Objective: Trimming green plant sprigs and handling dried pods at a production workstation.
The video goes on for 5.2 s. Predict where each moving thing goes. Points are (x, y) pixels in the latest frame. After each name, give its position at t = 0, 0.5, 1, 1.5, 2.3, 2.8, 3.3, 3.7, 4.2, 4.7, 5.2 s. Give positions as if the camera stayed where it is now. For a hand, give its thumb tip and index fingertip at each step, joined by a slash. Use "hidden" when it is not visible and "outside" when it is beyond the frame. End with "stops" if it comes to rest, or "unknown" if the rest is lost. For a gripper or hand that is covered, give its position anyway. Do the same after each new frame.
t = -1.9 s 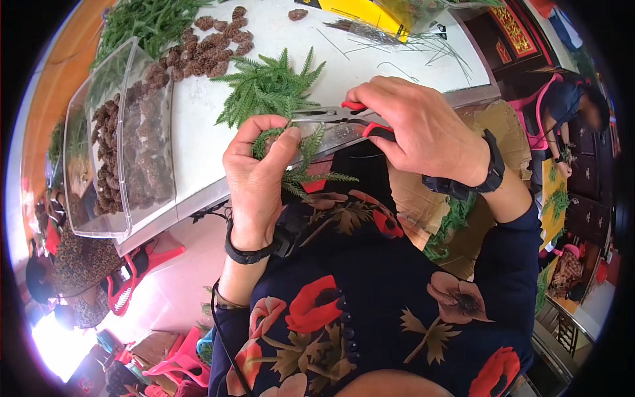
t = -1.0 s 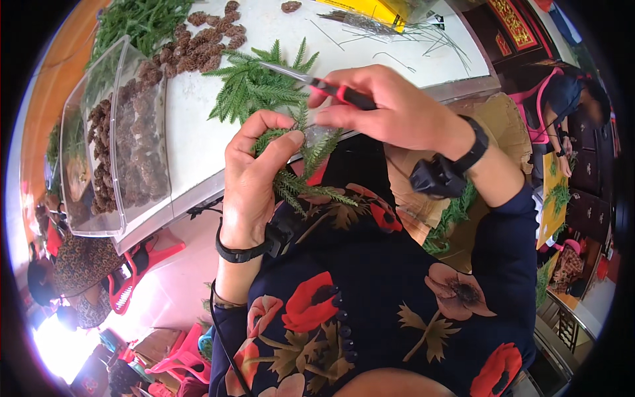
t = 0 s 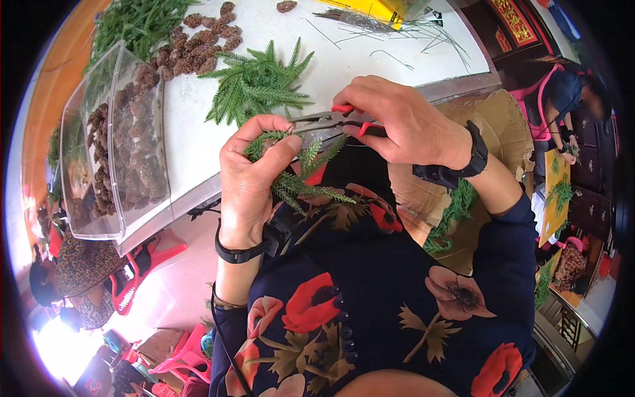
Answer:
red-handled needle-nose pliers: (343, 119) (340, 122) (336, 124) (339, 123) (337, 124) (329, 131) (326, 129) (320, 136) outside hidden (391, 50)
green sprig with pine cone attached: (295, 162) (295, 166) (295, 164) (288, 149) (276, 144) (271, 145) (273, 143) (280, 161) outside outside hidden
left hand: (296, 141)/(289, 126) (299, 146)/(292, 131) (302, 141)/(293, 128) (300, 138)/(271, 117) (294, 135)/(239, 109) (290, 135)/(234, 111) (290, 134)/(239, 103) (266, 153)/(271, 138) (134, 302)/(158, 132) unknown
right hand: (355, 128)/(346, 105) (364, 132)/(343, 107) (358, 142)/(352, 118) (349, 144)/(357, 119) (350, 147)/(360, 126) (341, 157)/(350, 136) (338, 153)/(344, 133) (338, 148)/(345, 131) outside outside (380, 62)/(391, 50)

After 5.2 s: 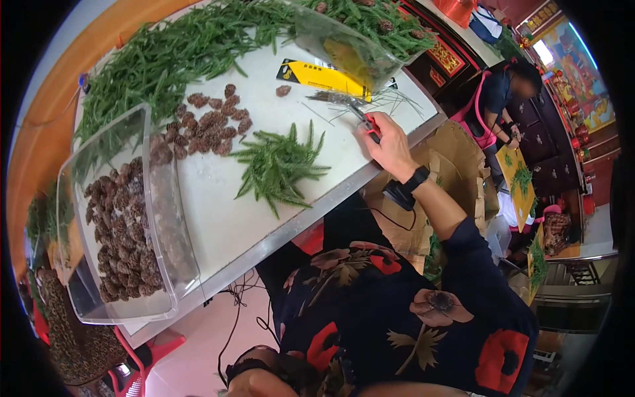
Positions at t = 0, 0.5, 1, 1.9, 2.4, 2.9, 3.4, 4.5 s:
red-handled needle-nose pliers: (366, 120) (358, 127) (357, 127) (353, 127) (355, 126) stops
left hand: outside (247, 231)/(246, 235) (248, 220)/(246, 241) (243, 223)/(242, 246) (243, 228)/(241, 248) (238, 188)/(227, 200) (217, 141)/(206, 149) (249, 136)/(242, 117)
right hand: (362, 132)/(369, 121) (355, 132)/(362, 119) (355, 132)/(363, 118) (345, 142)/(357, 121) (346, 141)/(358, 119) (322, 100)/(324, 97) (322, 89)/(326, 91) (326, 132)/(317, 122)

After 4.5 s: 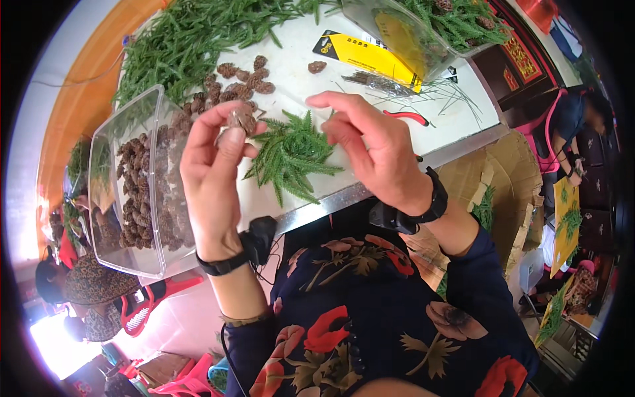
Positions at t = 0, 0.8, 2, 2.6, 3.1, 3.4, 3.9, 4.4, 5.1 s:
small brown pine cone: (242, 122) (252, 157) (246, 164) (252, 166) (252, 170) (254, 171) (260, 175) (264, 175) (272, 178)
thin wire piece: hidden (267, 156) (263, 167) (235, 163) (234, 170) (242, 175) (242, 179) (243, 181) (251, 183)
left hand: (240, 128)/(239, 105) (243, 164)/(238, 138) (233, 173)/(233, 146) (238, 174)/(245, 146) (236, 174)/(247, 147) (237, 178)/(247, 151) (242, 180)/(252, 153) (245, 180)/(256, 155) (252, 183)/(263, 157)
right hand: (333, 127)/(320, 117) (291, 161)/(284, 153) (288, 171)/(281, 166) (284, 167)/(278, 164) (279, 166)/(277, 161) (280, 167)/(279, 162) (285, 171)/(285, 167) (284, 172)/(286, 166) (294, 172)/(295, 168)

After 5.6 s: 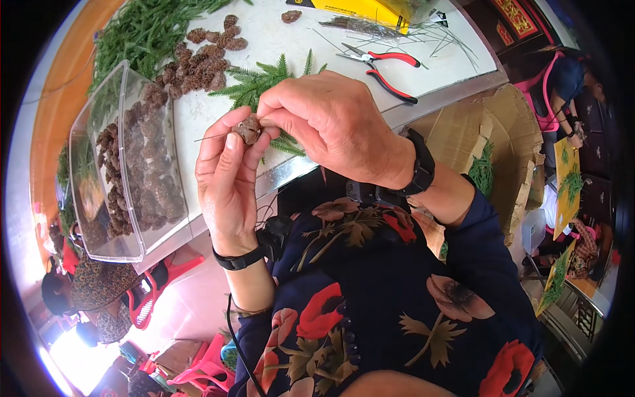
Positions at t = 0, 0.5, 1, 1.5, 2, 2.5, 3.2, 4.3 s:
small brown pine cone: (249, 130) (253, 132) (260, 162) (256, 164) (266, 161) (281, 157) (261, 125) (256, 138)
thin wire piece: (222, 135) (223, 134) (231, 154) (231, 151) (260, 132) (268, 133) (261, 107) (254, 130)
left hand: (226, 138)/(238, 111) (228, 136)/(242, 109) (233, 156)/(257, 135) (239, 155)/(253, 140) (253, 147)/(255, 140) (269, 144)/(255, 120) (252, 118)/(263, 120) (248, 135)/(271, 135)
right hand: (271, 119)/(272, 111) (274, 118)/(275, 111) (279, 132)/(277, 122) (296, 104)/(296, 94) (271, 119)/(276, 108) (279, 135)/(278, 132) (268, 108)/(268, 104) (268, 121)/(254, 116)

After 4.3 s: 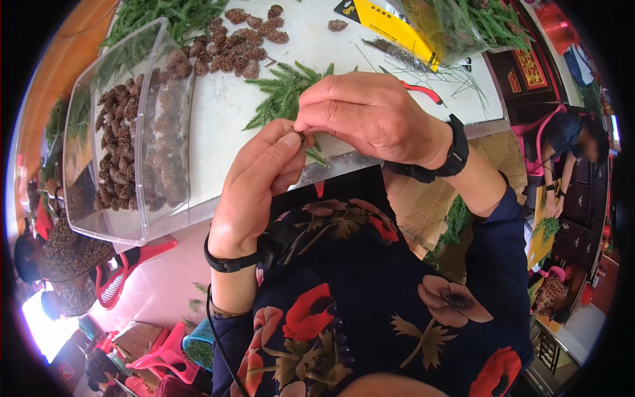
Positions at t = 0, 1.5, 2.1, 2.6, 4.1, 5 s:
small brown pine cone: (299, 140) (343, 143) (368, 134) (371, 130) outside outside
thin wire piece: (300, 132) (363, 136) (377, 111) (376, 106) hidden hidden
left hand: (294, 136)/(311, 140) (356, 143)/(350, 138) (340, 113)/(330, 105) (283, 68)/(282, 62) outside outside
right hand: (315, 127)/(307, 120) (368, 145)/(367, 130) (383, 121)/(372, 123) (387, 117)/(375, 118) outside outside

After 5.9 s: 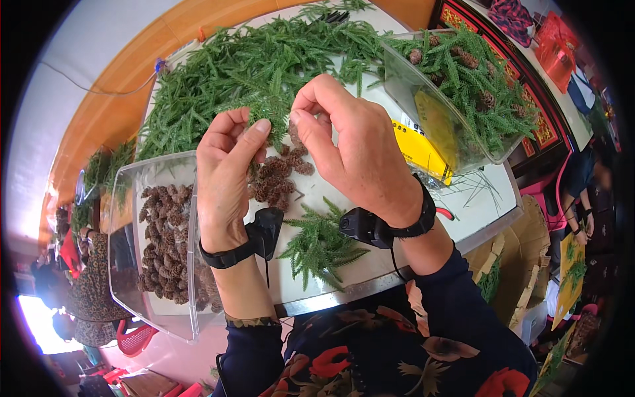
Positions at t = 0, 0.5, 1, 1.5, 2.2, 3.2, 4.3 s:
small brown pine cone: (297, 133) (305, 133) (313, 134) (314, 136) (315, 138) (319, 140) (302, 128)
green artificial sprig: (271, 112) (274, 111) (276, 114) (275, 116) (278, 115) (283, 118) (269, 122)
left hand: (263, 120)/(257, 111) (267, 125)/(261, 116) (264, 127)/(263, 118) (262, 126)/(265, 121) (280, 130)/(270, 125) (273, 135)/(271, 124) (245, 118)/(253, 107)
right hand: (305, 119)/(310, 115) (299, 134)/(307, 130) (305, 134)/(313, 131) (306, 136)/(313, 131) (306, 137)/(314, 133) (311, 136)/(321, 133) (295, 139)/(308, 117)

